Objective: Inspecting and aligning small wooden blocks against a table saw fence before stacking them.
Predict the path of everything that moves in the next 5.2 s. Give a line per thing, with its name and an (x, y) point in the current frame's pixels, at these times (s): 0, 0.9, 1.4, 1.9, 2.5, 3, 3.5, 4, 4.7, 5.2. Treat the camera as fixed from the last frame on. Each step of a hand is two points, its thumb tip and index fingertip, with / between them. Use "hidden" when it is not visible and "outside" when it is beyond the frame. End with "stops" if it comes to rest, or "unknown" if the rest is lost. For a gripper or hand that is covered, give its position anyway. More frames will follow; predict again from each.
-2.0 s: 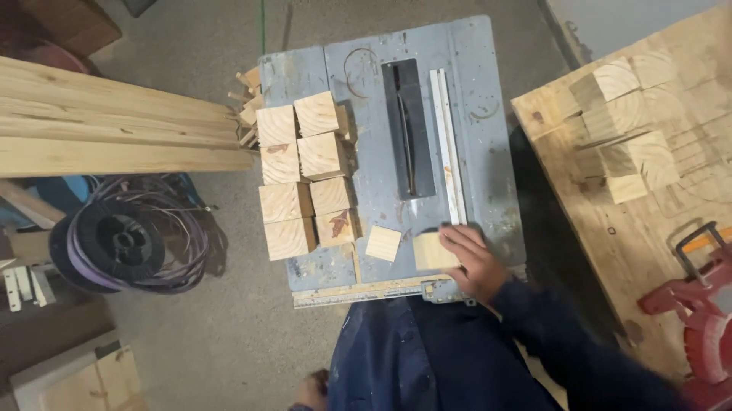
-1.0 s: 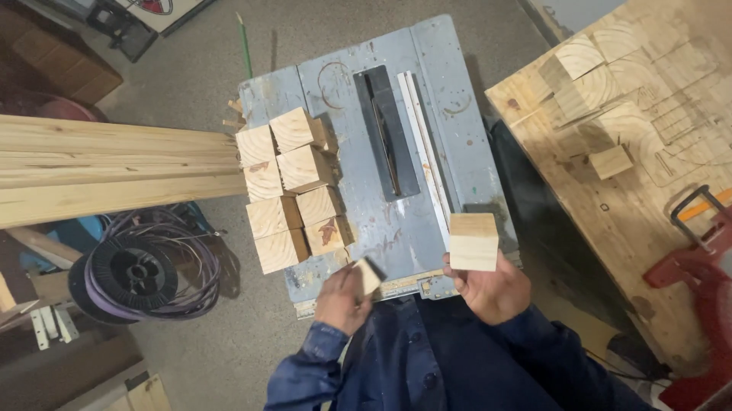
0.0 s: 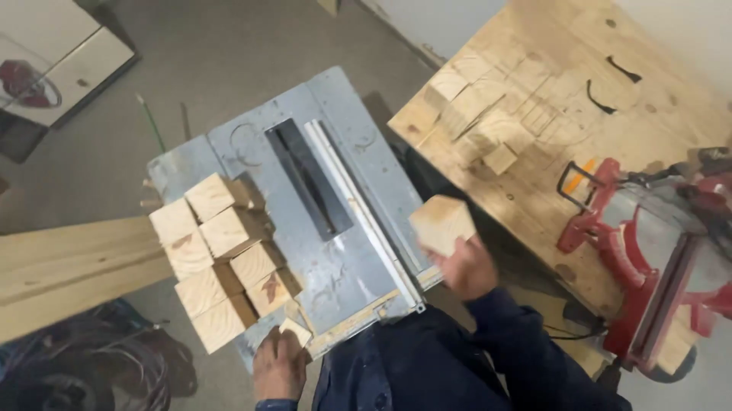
pale wooden cube: (443, 225) (507, 141) (510, 142) stops
thin square wood offcut: (295, 333) (294, 332) (291, 332) (272, 344) (267, 350) stops
wooden block with dark knot: (272, 291) (272, 291) (272, 291) (272, 291) (273, 304) (342, 290) (358, 265) (348, 252) (341, 241) (333, 232)
left hand: (305, 353)/(289, 330) (306, 342)/(287, 330) (306, 345)/(281, 335) (269, 373)/(269, 339) (289, 335)/(266, 321) (336, 314)/(325, 297) (356, 282)/(348, 276) (345, 267)/(341, 267) (342, 258)/(339, 259) (335, 321)/(341, 312)
right hand: (423, 252)/(456, 249) (517, 126)/(525, 123) (530, 135)/(509, 133) (453, 230)/(449, 222) (290, 325)/(290, 287) (356, 306)/(361, 286) (367, 280)/(360, 255) (354, 265)/(346, 247) (344, 251)/(340, 237) (348, 238)/(338, 229)

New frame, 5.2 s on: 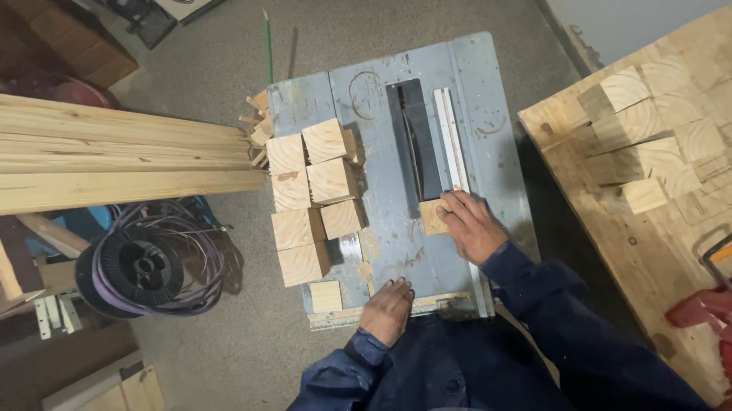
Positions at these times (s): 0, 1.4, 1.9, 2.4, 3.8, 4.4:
wooden block with dark knot: (438, 216) (434, 191) (431, 181) (429, 169) (454, 263) (495, 253)
thin square wood offcut: hidden hidden hidden hidden (407, 220) (399, 259)
left hand: (406, 301)/(413, 295) (407, 303)/(413, 299) (409, 304)/(412, 298) (407, 304)/(412, 299) (402, 255)/(404, 231) (397, 282)/(389, 259)
right hand: (449, 227)/(442, 214) (454, 207)/(437, 189) (453, 194)/(435, 177) (447, 186)/(432, 166) (455, 287)/(454, 248) (501, 271)/(499, 239)

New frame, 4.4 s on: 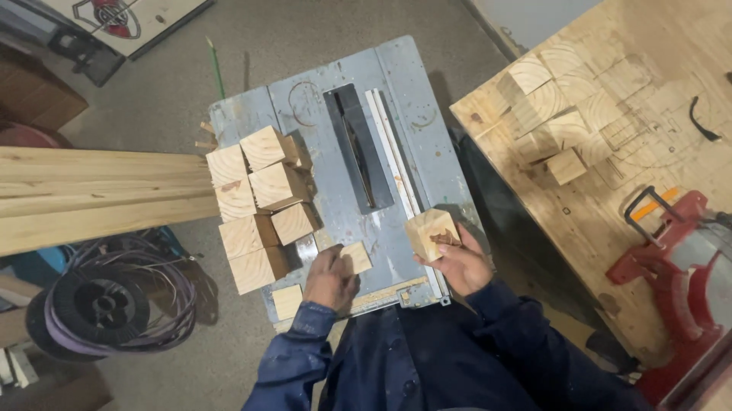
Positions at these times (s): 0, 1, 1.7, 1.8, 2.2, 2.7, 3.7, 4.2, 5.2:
wooden block with dark knot: (432, 234) (400, 258) (398, 253) (401, 253) (397, 255) (389, 221) (381, 205) (377, 197) (373, 174)
thin square wood offcut: (356, 257) (320, 286) stops
left hand: (356, 279)/(347, 258) (393, 288)/(385, 251) (399, 282)/(382, 270) (401, 279)/(386, 259) (395, 273)/(384, 237) (369, 292)/(362, 264) (370, 292)/(365, 269) stops
right hand: (440, 250)/(436, 221) (405, 285)/(410, 230) (403, 279)/(409, 226) (404, 278)/(411, 221) (399, 271)/(388, 236) (398, 232)/(382, 210) (386, 217)/(380, 200) (383, 210)/(378, 194) (377, 188)/(371, 170)

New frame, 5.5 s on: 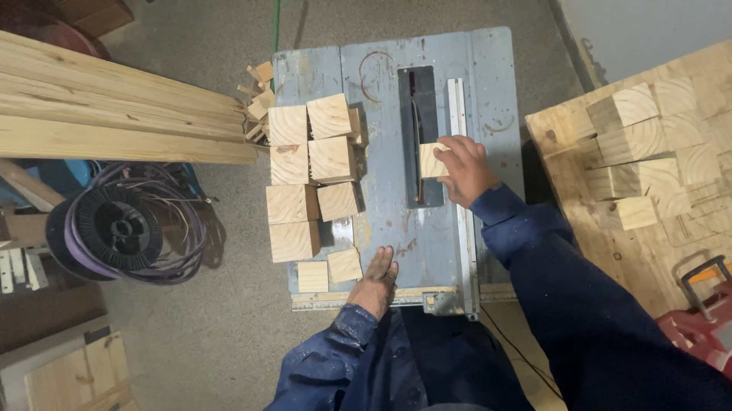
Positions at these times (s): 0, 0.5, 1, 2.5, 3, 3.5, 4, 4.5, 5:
wooden block with dark knot: (436, 160) (435, 159) (438, 200) (411, 210) (409, 195) (407, 176) (405, 159) (395, 166) (402, 216)
left hand: (395, 286)/(398, 263) (393, 285)/(397, 261) (394, 285)/(398, 262) (394, 223)/(401, 193) (393, 207)/(400, 178) (392, 192)/(398, 157) (394, 179)/(398, 139) (379, 180)/(383, 152) (400, 240)/(401, 190)
right hand: (435, 177)/(436, 155) (434, 177)/(434, 152) (441, 220)/(438, 195) (394, 244)/(405, 222) (389, 231)/(403, 209) (387, 211)/(401, 191) (371, 215)/(380, 204) (376, 252)/(385, 237) (393, 256)/(399, 238)

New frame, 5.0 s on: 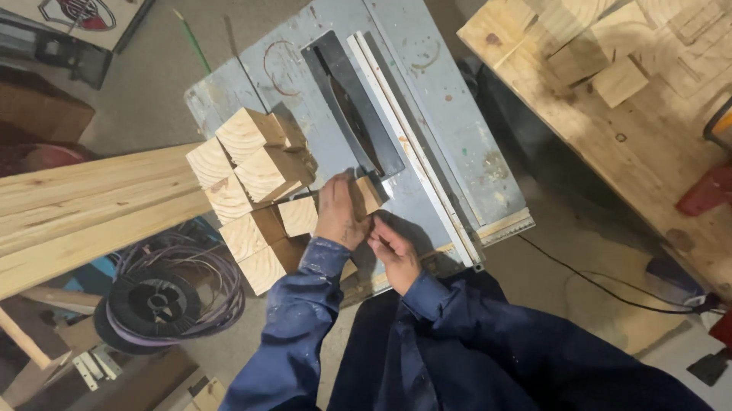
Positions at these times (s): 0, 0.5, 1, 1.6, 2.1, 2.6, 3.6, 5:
wooden block with dark knot: (365, 196) (369, 193) (367, 188) (359, 173) (348, 153) (333, 126) (366, 195) (365, 181)
left hand: (372, 221)/(351, 173) (368, 218)/(353, 179) (365, 209)/(351, 174) (355, 192)/(346, 160) (347, 174)/(334, 141) (337, 151)/(314, 111) (363, 214)/(352, 181) (359, 197)/(351, 168)
right hand: (372, 239)/(373, 219) (372, 240)/(379, 213) (366, 237)/(376, 207) (352, 222)/(364, 192) (337, 202)/(351, 172) (322, 187)/(341, 150) (369, 244)/(376, 215) (359, 233)/(372, 202)

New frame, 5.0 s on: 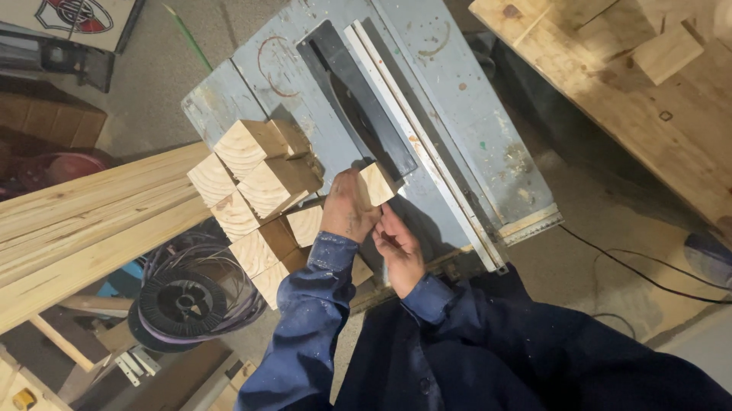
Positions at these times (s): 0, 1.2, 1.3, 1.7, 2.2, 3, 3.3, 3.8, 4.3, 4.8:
wooden block with dark knot: (375, 185) (347, 137) (346, 132) (347, 171) (375, 332) (487, 334) (550, 302) outside outside hidden
left hand: (370, 202)/(359, 173) (347, 155)/(330, 124) (345, 153)/(328, 118) (342, 191)/(323, 158) (376, 364)/(344, 315) outside (526, 343)/(527, 331) (509, 306)/(496, 267) (488, 311)/(465, 280) (434, 316)/(413, 285)
right hand: (373, 240)/(385, 206) (359, 276)/(349, 245) (365, 278)/(354, 251) (391, 294)/(379, 286) (368, 362)/(367, 271) (581, 327)/(486, 276) (613, 306)/(569, 258) outside (730, 26)/outside (697, 41)/outside

